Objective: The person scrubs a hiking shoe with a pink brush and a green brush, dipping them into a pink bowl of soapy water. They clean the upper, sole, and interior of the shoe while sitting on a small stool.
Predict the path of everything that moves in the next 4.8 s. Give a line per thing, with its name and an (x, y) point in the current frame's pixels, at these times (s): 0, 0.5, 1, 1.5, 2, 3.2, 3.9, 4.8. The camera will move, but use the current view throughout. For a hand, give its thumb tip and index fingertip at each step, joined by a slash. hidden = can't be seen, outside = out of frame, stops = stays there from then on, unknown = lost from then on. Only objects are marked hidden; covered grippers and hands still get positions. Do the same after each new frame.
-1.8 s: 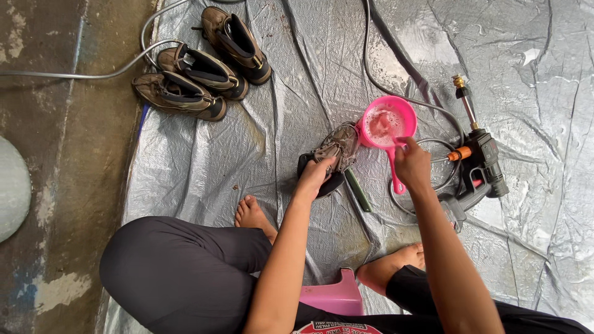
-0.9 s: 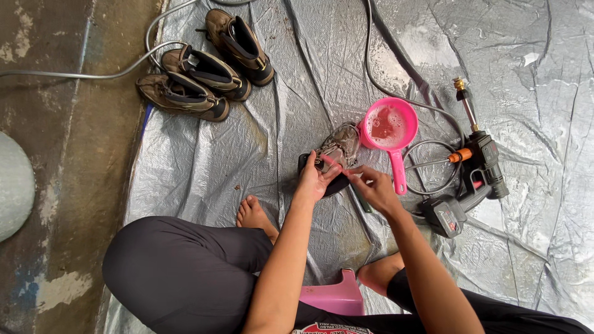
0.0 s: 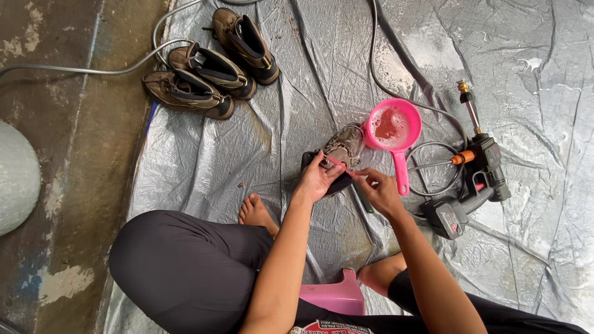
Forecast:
pink toothbrush: (348, 171) (365, 161) (357, 162) (354, 165) (354, 165) (362, 159) (398, 144) (356, 159)
left hand: (322, 150)/(337, 161) (323, 150)/(339, 160) (325, 158)/(331, 160) (328, 147)/(326, 155) (327, 157)/(320, 163) (330, 152)/(324, 159) (329, 162)/(320, 165) (333, 162)/(326, 164)
right hand: (356, 178)/(355, 174) (367, 168)/(368, 165) (362, 171)/(360, 169) (359, 173)/(358, 171) (360, 174)/(359, 170) (363, 167)/(365, 166) (394, 152)/(393, 145) (362, 167)/(358, 160)

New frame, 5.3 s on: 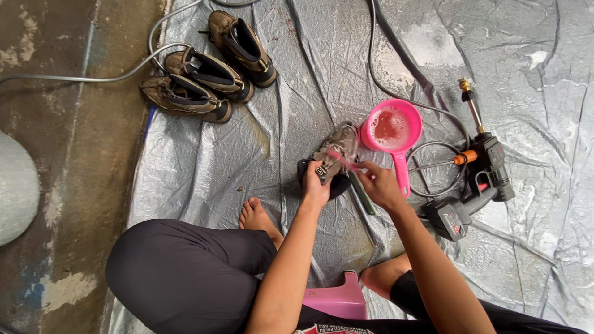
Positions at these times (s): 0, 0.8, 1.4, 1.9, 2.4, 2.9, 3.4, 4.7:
left hand: (322, 161)/(323, 162) (316, 154)/(320, 157) (319, 155)/(323, 157) (318, 156)/(322, 158) (319, 153)/(322, 157) (322, 154)/(324, 157) (323, 154)/(325, 158) (312, 153)/(324, 154)

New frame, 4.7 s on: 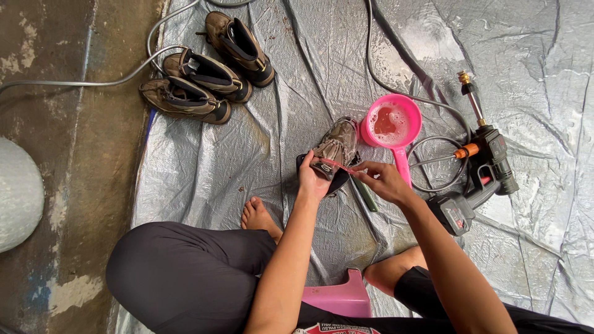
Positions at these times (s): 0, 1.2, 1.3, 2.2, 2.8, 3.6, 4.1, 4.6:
right hand: (354, 176)/(350, 171) (355, 180)/(351, 175) (357, 178)/(353, 172) (360, 186)/(356, 180) (353, 182)/(350, 176) (348, 182)/(344, 178) (357, 178)/(354, 174) (354, 182)/(351, 177)

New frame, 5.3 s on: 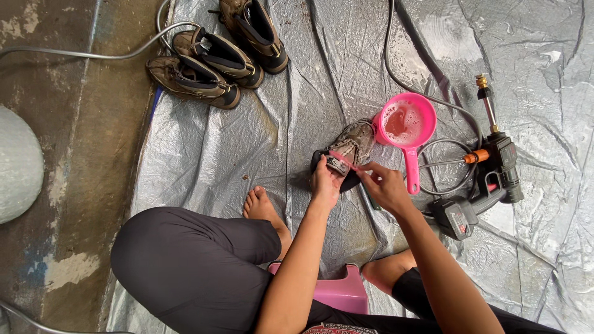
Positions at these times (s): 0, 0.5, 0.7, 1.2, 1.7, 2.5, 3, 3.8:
pink toothbrush: (353, 166) (349, 170) (359, 173) (359, 168) (353, 166) (364, 161) stops
left hand: (323, 156)/(334, 156) (323, 152)/(335, 152) (323, 154)/(336, 154) (323, 153)/(338, 154) (354, 165)/(347, 158) (352, 166)/(348, 159) (346, 166)/(343, 160) (338, 157)/(337, 156)
right hand: (360, 175)/(358, 170) (357, 178)/(353, 173) (368, 181)/(367, 177) (366, 177)/(364, 171) (364, 176)/(361, 171) (370, 170)/(369, 165) (376, 167)/(374, 164) (371, 167)/(369, 163)

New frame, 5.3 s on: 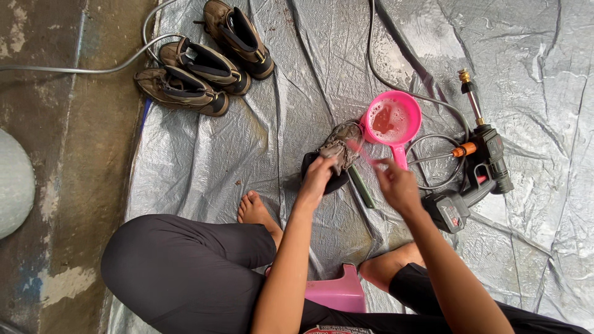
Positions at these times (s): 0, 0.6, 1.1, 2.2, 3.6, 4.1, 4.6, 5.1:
wet brown hiking shoe: (335, 156) (337, 160) (337, 159) (331, 154) (335, 148) (340, 142) (341, 138) (326, 141)
pink toothbrush: (368, 158) (397, 140) (401, 144) (361, 198) (352, 201) (371, 196) (387, 184) (416, 147)
left hand: (336, 156)/(337, 158) (330, 147)/(314, 146) (321, 156)/(315, 163) (335, 184)/(333, 182) (319, 175)/(327, 171) (323, 170)/(331, 166) (323, 168)/(331, 163) (314, 168)/(319, 163)
right hand: (373, 172)/(372, 164) (395, 147)/(392, 141) (402, 152)/(399, 142) (367, 211)/(366, 201) (355, 207)/(353, 201) (381, 206)/(379, 202) (396, 198)/(394, 194) (418, 156)/(420, 149)

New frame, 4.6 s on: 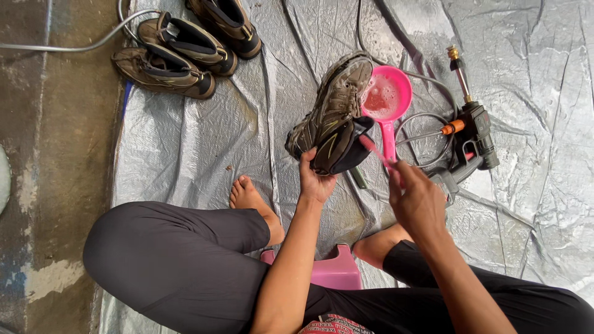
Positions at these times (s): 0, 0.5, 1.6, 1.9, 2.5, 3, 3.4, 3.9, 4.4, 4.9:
wet brown hiking shoe: (332, 116) (317, 120) (328, 116) (329, 116) (328, 112) (332, 111) (333, 108) (332, 107) (331, 105) (330, 101)
pink toothbrush: (381, 159) (408, 122) (355, 177) (357, 176) (379, 149) (377, 153) (377, 153) (356, 170) (370, 159) (403, 140)
left hand: (316, 147)/(324, 142) (306, 148)/(311, 143) (315, 147)/(321, 142) (318, 146)/(324, 141) (314, 144)/(321, 138) (316, 142)/(325, 137) (316, 142)/(324, 135) (315, 141)/(322, 135) (313, 139)/(322, 133) (313, 135)/(321, 128)
right hand: (391, 172)/(388, 168) (410, 131)/(411, 125) (363, 191)/(357, 183) (367, 191)/(363, 186) (387, 162)/(382, 156) (387, 171)/(383, 166) (387, 170)/(383, 165) (369, 186)/(365, 183) (382, 176)/(381, 171) (411, 159)/(407, 155)

